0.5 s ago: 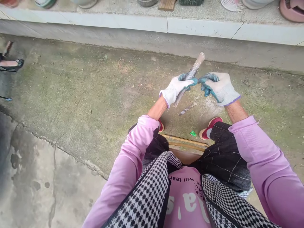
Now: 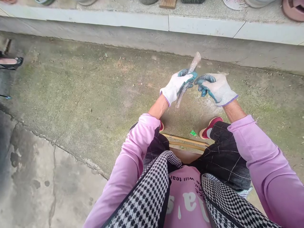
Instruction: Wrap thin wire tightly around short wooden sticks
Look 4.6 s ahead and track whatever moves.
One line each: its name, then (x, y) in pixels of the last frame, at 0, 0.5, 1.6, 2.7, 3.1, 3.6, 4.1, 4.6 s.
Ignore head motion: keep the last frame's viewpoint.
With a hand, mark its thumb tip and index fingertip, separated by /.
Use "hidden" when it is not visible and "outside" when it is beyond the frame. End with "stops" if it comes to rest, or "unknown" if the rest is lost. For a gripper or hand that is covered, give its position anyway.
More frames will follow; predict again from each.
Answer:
wooden stick wrapped with wire: (188, 79) (179, 75) (194, 72) (187, 73) (179, 73) (192, 81) (184, 72) (195, 82)
smaller stick with a little wire: (189, 107) (189, 106) hidden hidden hidden (200, 102) (196, 99) (191, 96)
left hand: (197, 70)/(193, 72) (178, 51)/(180, 56) (181, 60)/(184, 59) (175, 57)/(180, 55) (184, 69)/(179, 63) (188, 61)/(187, 64) (190, 77)/(186, 70) (192, 63)/(189, 66)
right hand: (193, 84)/(198, 84) (182, 92)/(186, 91) (187, 83)/(192, 85) (186, 85)/(188, 88) (185, 89)/(186, 92) (192, 79)/(194, 82) (183, 88)/(185, 92) (191, 80)/(195, 83)

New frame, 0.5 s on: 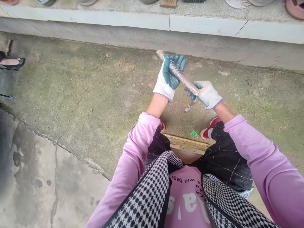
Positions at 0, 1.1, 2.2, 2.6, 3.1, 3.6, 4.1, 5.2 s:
wooden stick wrapped with wire: (180, 75) (195, 72) (188, 73) (180, 73) (193, 81) (185, 72) (196, 82) (193, 75)
smaller stick with a little wire: (190, 106) hidden hidden hidden (201, 102) (196, 99) (192, 96) hidden
left hand: (179, 51)/(181, 56) (182, 60)/(184, 59) (176, 57)/(181, 54) (185, 69)/(180, 62) (189, 61)/(188, 64) (191, 77)/(187, 70) (193, 63)/(190, 66) (184, 61)/(186, 63)
right hand: (183, 92)/(187, 91) (188, 83)/(193, 85) (186, 85)/(189, 88) (186, 89)/(187, 93) (193, 78)/(195, 82) (184, 88)/(186, 92) (191, 80)/(195, 83) (183, 89)/(186, 91)

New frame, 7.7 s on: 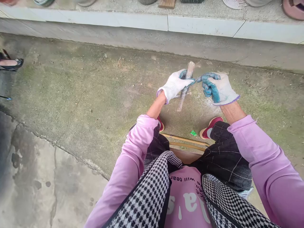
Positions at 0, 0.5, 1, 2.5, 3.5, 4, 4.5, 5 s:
wooden stick wrapped with wire: (186, 79) (185, 84) (189, 90) (162, 71) (171, 74) (188, 79) (180, 84) (190, 89)
smaller stick with a little wire: (180, 104) (184, 105) hidden (180, 110) (187, 112) (186, 108) (180, 111) (187, 115)
right hand: (196, 78)/(201, 80) (206, 69)/(212, 75) (200, 81)/(208, 82) (179, 101)/(175, 102) (199, 81)/(202, 83) (192, 82)/(196, 83) (192, 82)/(196, 84) (198, 86)/(210, 87)

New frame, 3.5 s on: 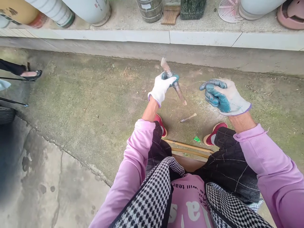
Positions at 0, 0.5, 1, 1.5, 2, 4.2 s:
wooden stick wrapped with wire: (173, 81) (189, 86) (182, 90) (191, 96) (179, 98) hidden
left hand: (178, 76)/(173, 74) (186, 68)/(184, 72) (188, 86)/(187, 80) (199, 103)/(197, 96) (179, 97)/(182, 95) unknown
right hand: (199, 88)/(202, 90) (193, 88)/(197, 90) (193, 89)/(197, 91) (199, 92)/(211, 93) (195, 96)/(197, 96) (180, 102)/(182, 103)

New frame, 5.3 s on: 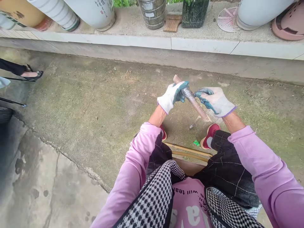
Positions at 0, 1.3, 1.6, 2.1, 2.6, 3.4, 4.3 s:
wooden stick wrapped with wire: (191, 98) (187, 109) (190, 99) (182, 96) (185, 91) (192, 93) (191, 91)
smaller stick with a little wire: (195, 122) (198, 114) (200, 114) (199, 115) (198, 112) (196, 108) (189, 113)
left hand: (191, 73)/(186, 83) (205, 95)/(198, 96) (194, 108)/(195, 99) (187, 101)/(187, 96) (196, 80)/(191, 91) (185, 72)/(185, 81) (187, 74)/(184, 79)
right hand: (192, 95)/(196, 97) (202, 91)/(204, 95) (202, 93)/(205, 96) (194, 99)/(193, 101) (194, 94)/(197, 96) (191, 99)/(192, 101) (184, 98)/(188, 100)

